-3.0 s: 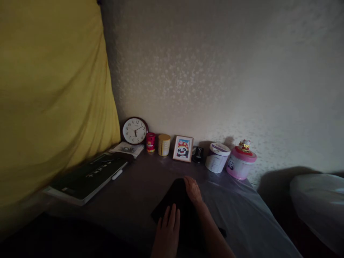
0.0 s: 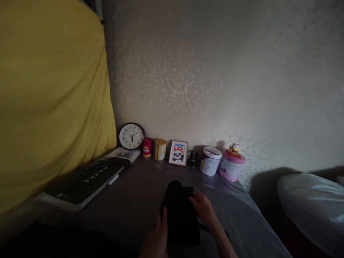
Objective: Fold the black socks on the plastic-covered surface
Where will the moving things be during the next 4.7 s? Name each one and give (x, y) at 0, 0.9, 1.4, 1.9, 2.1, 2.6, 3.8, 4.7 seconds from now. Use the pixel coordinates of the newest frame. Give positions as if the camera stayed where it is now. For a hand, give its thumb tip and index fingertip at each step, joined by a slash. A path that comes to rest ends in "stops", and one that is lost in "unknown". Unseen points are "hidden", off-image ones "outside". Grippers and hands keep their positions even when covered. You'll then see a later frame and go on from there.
left hand: (167, 246)/(166, 208) (161, 243)/(166, 220) (169, 242)/(173, 227) (161, 230)/(173, 213) (158, 232)/(171, 212) (162, 239)/(165, 212) (169, 225)/(169, 206) (160, 243)/(163, 211)
right hand: (191, 197)/(190, 198) (167, 189)/(169, 183) (164, 195)/(159, 194) (165, 196)/(161, 197) (169, 189)/(164, 190) (174, 186)/(171, 184) (171, 192)/(166, 190) (197, 196)/(194, 195)

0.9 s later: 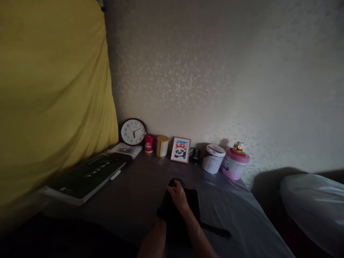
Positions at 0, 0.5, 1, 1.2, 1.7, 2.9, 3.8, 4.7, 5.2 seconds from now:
left hand: (162, 241)/(167, 218) (172, 240)/(175, 226) (163, 227)/(175, 211) (160, 229)/(172, 210) (163, 237)/(167, 210) (171, 223)/(171, 204) (161, 240)/(165, 209) (165, 243)/(166, 212) (159, 244)/(161, 218)
right hand: (169, 187)/(171, 181) (166, 193)/(161, 191) (167, 194)/(163, 195) (171, 187)/(166, 188) (176, 184)/(173, 182) (173, 190)/(168, 188) (199, 194)/(196, 194) (175, 189)/(175, 188) (166, 192)/(165, 191)

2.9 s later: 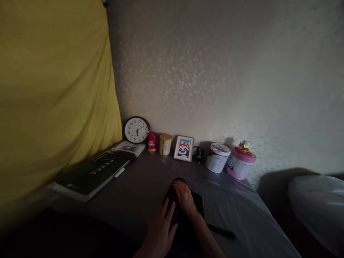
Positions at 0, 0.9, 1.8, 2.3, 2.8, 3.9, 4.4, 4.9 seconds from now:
left hand: (174, 222)/(175, 203) (165, 238)/(169, 208) (169, 241)/(169, 211) (163, 242)/(164, 216) (165, 240)/(175, 215) (162, 229)/(174, 210) (162, 237)/(172, 208) (162, 237)/(170, 208)
right hand: (177, 189)/(172, 186) (203, 194)/(200, 193) (179, 188)/(179, 186) (170, 191)/(169, 189) (166, 201)/(161, 203) (182, 178)/(179, 176) (191, 183)/(189, 179) (202, 204)/(199, 203)

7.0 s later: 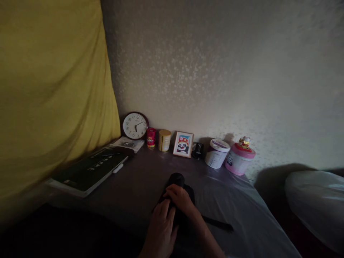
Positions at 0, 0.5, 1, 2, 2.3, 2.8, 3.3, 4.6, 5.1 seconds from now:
left hand: (171, 224)/(176, 208) (167, 227)/(173, 202) (168, 225)/(172, 201) (167, 233)/(172, 202) (167, 232)/(172, 201) (165, 231)/(172, 202) (164, 232)/(167, 201) (159, 223)/(168, 205) unknown
right hand: (168, 190)/(165, 192) (173, 186)/(168, 184) (181, 179)/(177, 177) (197, 192)/(193, 189) (196, 192)/(193, 189) (195, 191)/(193, 190) (185, 194)/(184, 190) (169, 201)/(164, 199) (176, 174)/(172, 173)

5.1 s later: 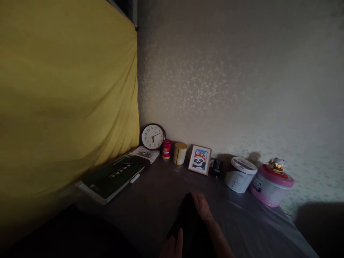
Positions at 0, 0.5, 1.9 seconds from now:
black fabric roll with strap (folding umbrella): (190, 224) (193, 227) (190, 237)
right hand: (193, 194)/(188, 192) (212, 219)/(209, 215) (190, 226)/(188, 213)

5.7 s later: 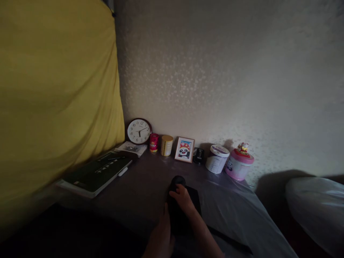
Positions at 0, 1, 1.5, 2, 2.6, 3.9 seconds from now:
left hand: (165, 237)/(167, 205) (171, 220)/(174, 222) (167, 223)/(173, 207) (165, 230)/(171, 205) (169, 228)/(168, 203) (164, 234)/(164, 199)
right hand: (171, 192)/(172, 185) (168, 195)/(165, 192) (168, 196)/(163, 197) (172, 182)/(167, 184) (201, 199)/(197, 200) (167, 193)/(165, 197)

